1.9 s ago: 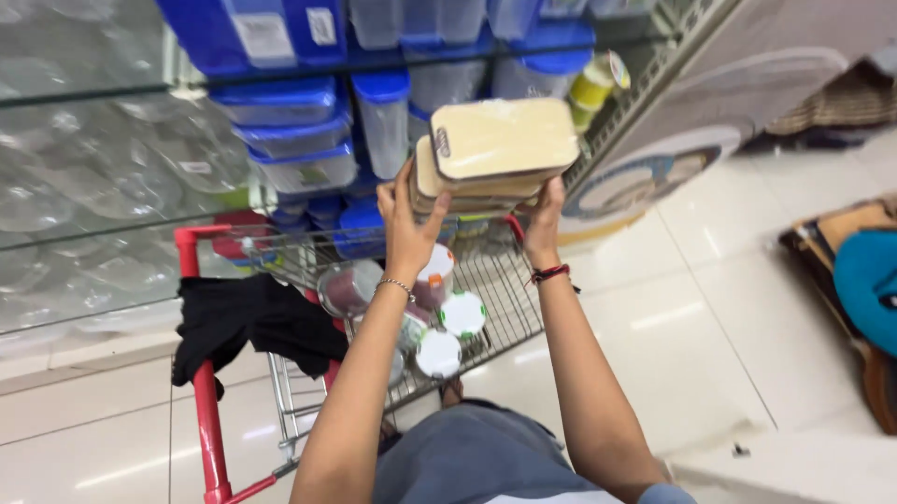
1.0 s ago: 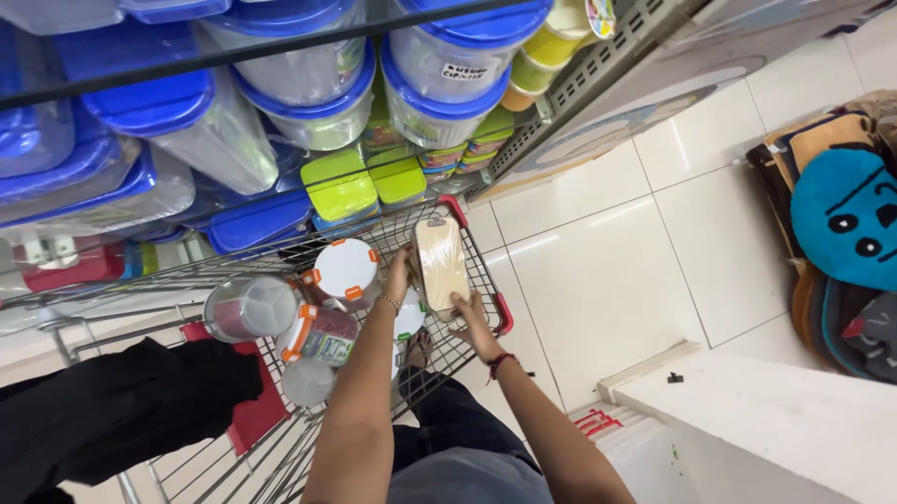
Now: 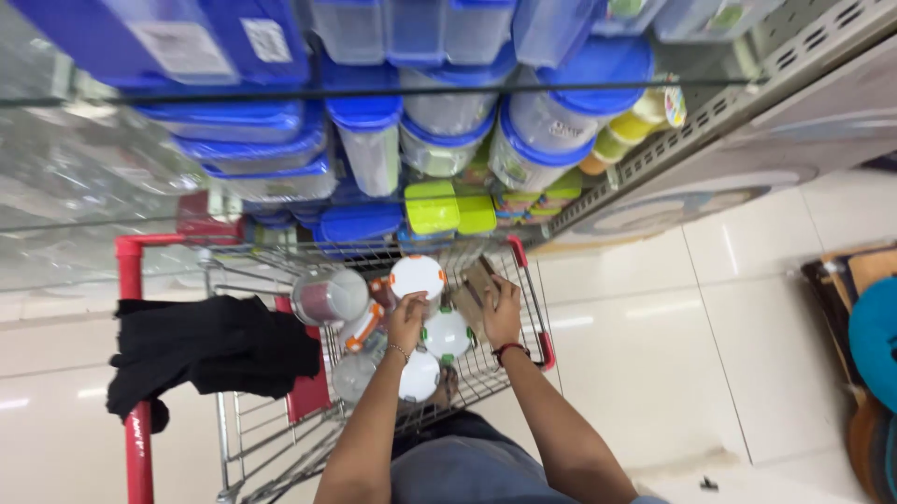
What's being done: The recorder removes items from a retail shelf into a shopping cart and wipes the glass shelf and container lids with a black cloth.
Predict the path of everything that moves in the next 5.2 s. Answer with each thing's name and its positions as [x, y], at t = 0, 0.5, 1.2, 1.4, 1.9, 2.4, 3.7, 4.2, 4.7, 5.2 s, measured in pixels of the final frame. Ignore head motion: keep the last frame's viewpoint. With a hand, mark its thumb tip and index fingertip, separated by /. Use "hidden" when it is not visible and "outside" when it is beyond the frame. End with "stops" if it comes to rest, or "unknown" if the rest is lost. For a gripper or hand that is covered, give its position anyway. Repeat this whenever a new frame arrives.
three-pack of brown containers with cream lids: [478, 293] [470, 331] stops
three-pack of brown containers with cream lids: hidden hidden hidden hidden hidden hidden hidden hidden [502, 436] [460, 390]
left hand: [422, 301]/[426, 295] [437, 14]/[457, 2] unknown
right hand: [487, 291]/[496, 273] outside outside outside outside outside unknown

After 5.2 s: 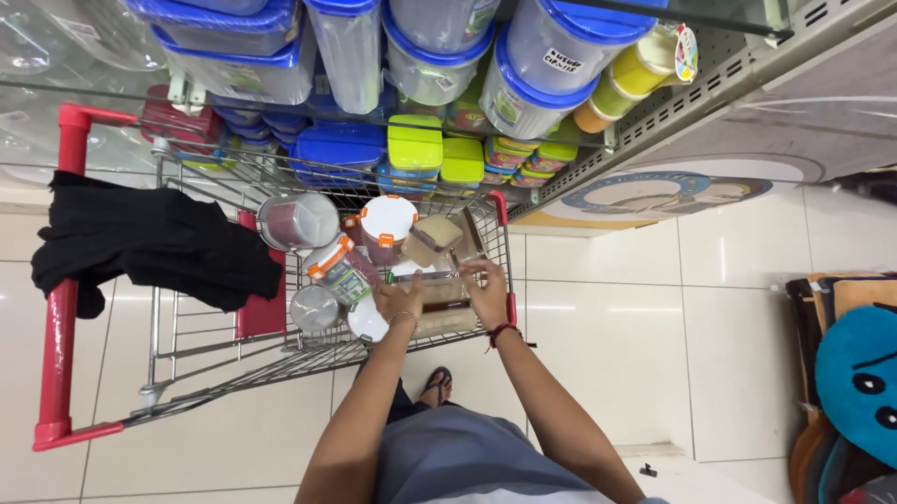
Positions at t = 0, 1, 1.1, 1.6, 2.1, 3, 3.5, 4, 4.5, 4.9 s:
three-pack of brown containers with cream lids: [442, 302] [457, 314] stops
left hand: [422, 272]/[373, 277] [452, 264]/[406, 249] [454, 265]/[413, 248] [446, 258]/[410, 243] outside unknown
right hand: [461, 269]/[470, 262] [457, 301]/[458, 292] [463, 297]/[464, 291] [458, 299]/[464, 289] outside unknown

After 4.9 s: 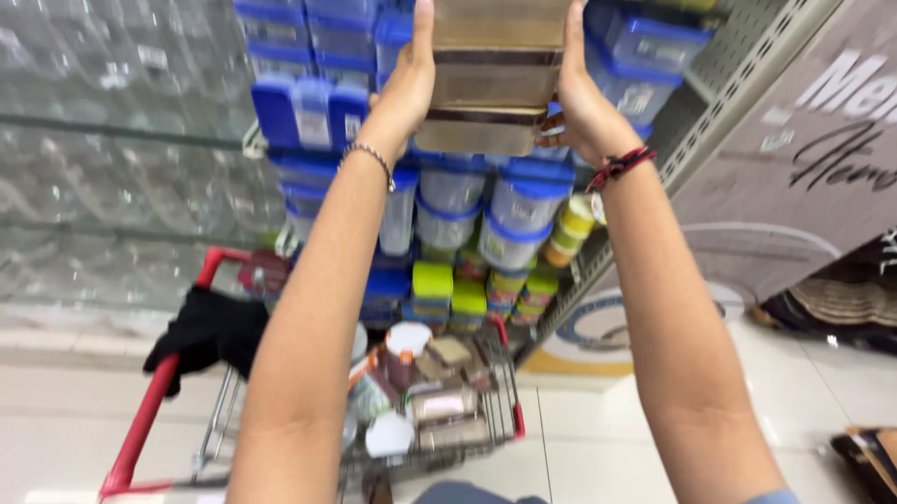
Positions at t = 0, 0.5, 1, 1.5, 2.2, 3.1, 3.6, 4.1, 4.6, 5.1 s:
three-pack of brown containers with cream lids: [491, 70] [447, 323] [429, 402] [418, 416] stops
pack of yellow, green and orange round tubs: hidden hidden hidden hidden outside [519, 169] [394, 329] [358, 346] stops
pack of green, blue and yellow flat boxes: hidden hidden hidden hidden outside [566, 192] [461, 323] [488, 318] stops
left hand: [420, 10]/[423, 38] [405, 325]/[404, 322] [391, 376]/[367, 391] [451, 149]/[455, 123] outside [509, 214]/[472, 177] [394, 354]/[376, 331] [410, 286]/[414, 271] outside outside
right hand: [583, 6]/[517, 58] [487, 315]/[484, 303] [462, 361]/[485, 365] [528, 120]/[525, 110] outside [532, 220]/[582, 193] [455, 348]/[471, 318] [463, 288]/[463, 273] outside outside

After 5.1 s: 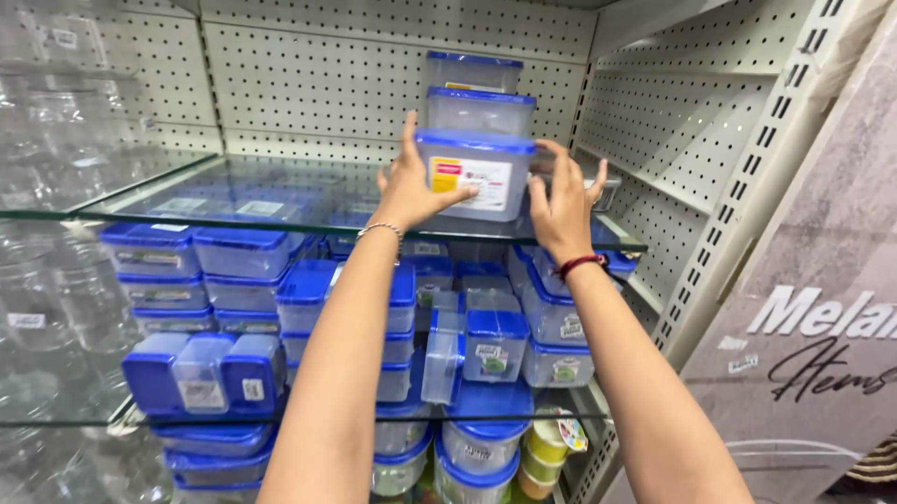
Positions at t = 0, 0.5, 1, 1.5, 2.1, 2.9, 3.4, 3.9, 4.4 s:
short oval container with blue lid: [474, 175] [403, 149] [425, 162] [450, 120] outside outside outside stops
medium oval container with blue lid: [479, 119] [479, 119] [494, 149] [560, 123] outside outside outside stops
tall oval container with blue lid: [474, 76] [474, 76] [474, 76] [474, 76] [474, 76] [474, 76] [474, 76] [474, 76] [487, 116]
clear rectangular clip-lock box: [586, 182] [586, 182] [586, 182] [586, 182] [586, 182] [586, 182] [586, 182] [586, 182] [565, 185]
left hand: [479, 197]/[416, 115] [428, 172]/[360, 122] [450, 171]/[378, 130] [478, 196]/[408, 121] outside outside outside/[380, 486] [515, 205]/[508, 165] [476, 149]/[446, 119]
right hand: [533, 177]/[543, 142] [531, 152]/[573, 115] [473, 157]/[541, 88] [501, 189]/[591, 158] outside outside [445, 481]/[450, 462] [608, 183]/[615, 170] [554, 191]/[595, 174]

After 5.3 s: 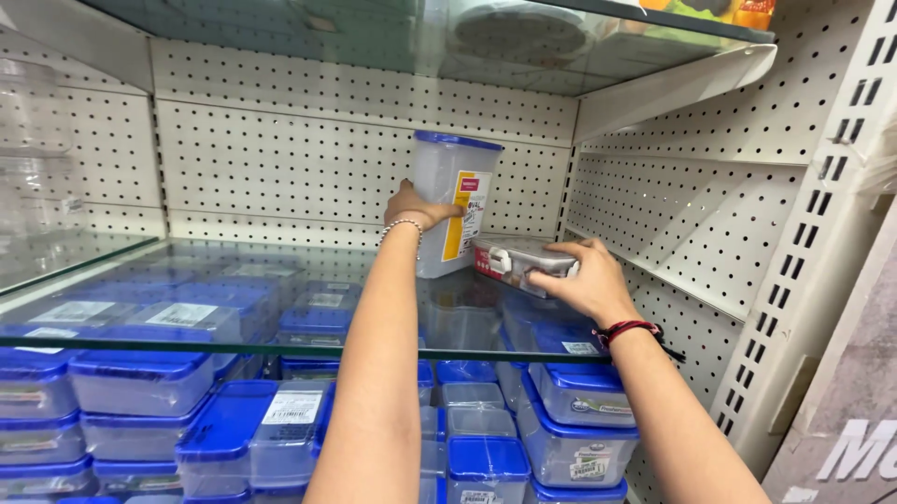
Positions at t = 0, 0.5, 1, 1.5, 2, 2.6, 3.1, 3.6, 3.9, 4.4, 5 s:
tall oval container with blue lid: [451, 204] [437, 204] [444, 191] [335, 254] outside outside outside outside stops
clear rectangular clip-lock box: [524, 265] [527, 258] [541, 226] [617, 313] outside outside outside outside outside outside outside
left hand: [463, 216]/[411, 190] [456, 217]/[402, 200] [457, 222]/[398, 188] [366, 396]/[202, 297] outside outside outside outside outside outside outside
right hand: [535, 282]/[549, 250] [535, 276]/[550, 243] [530, 285]/[536, 231] [535, 458]/[607, 387] outside outside outside outside outside outside outside

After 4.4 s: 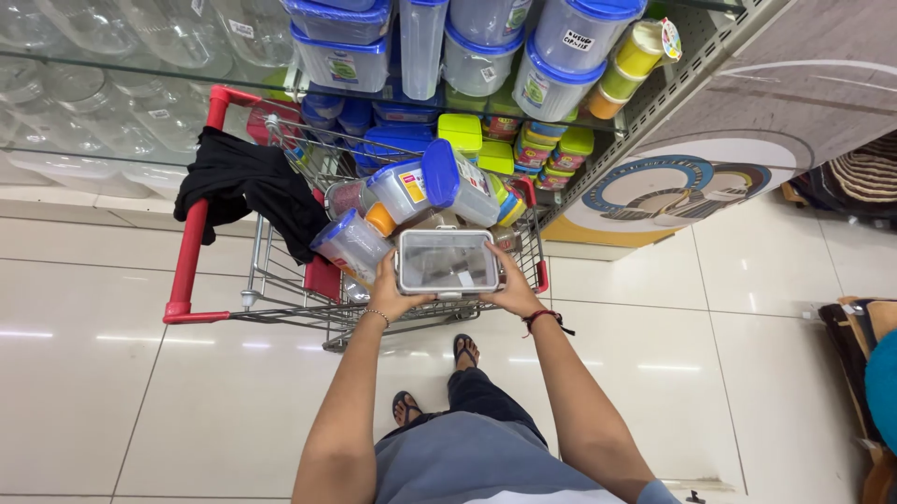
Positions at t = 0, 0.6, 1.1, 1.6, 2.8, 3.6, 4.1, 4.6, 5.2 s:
clear rectangular clip-lock box: [447, 262] [450, 256] [447, 252] [444, 236] [470, 251] [481, 253] [478, 261] stops
left hand: [431, 300]/[394, 246] [409, 248]/[396, 253] [406, 251]/[392, 249] [409, 231]/[389, 217] [443, 243]/[417, 232] [465, 267]/[433, 234] [458, 272]/[419, 245] [331, 238]/[302, 214] [236, 173]/[217, 163]
right hand: [478, 297]/[484, 241] [504, 237]/[490, 272] [490, 249]/[481, 266] [474, 266]/[474, 259] [494, 284]/[515, 239] [500, 268]/[501, 255] [497, 258]/[511, 236] [412, 227]/[432, 199] [268, 209]/[272, 188]

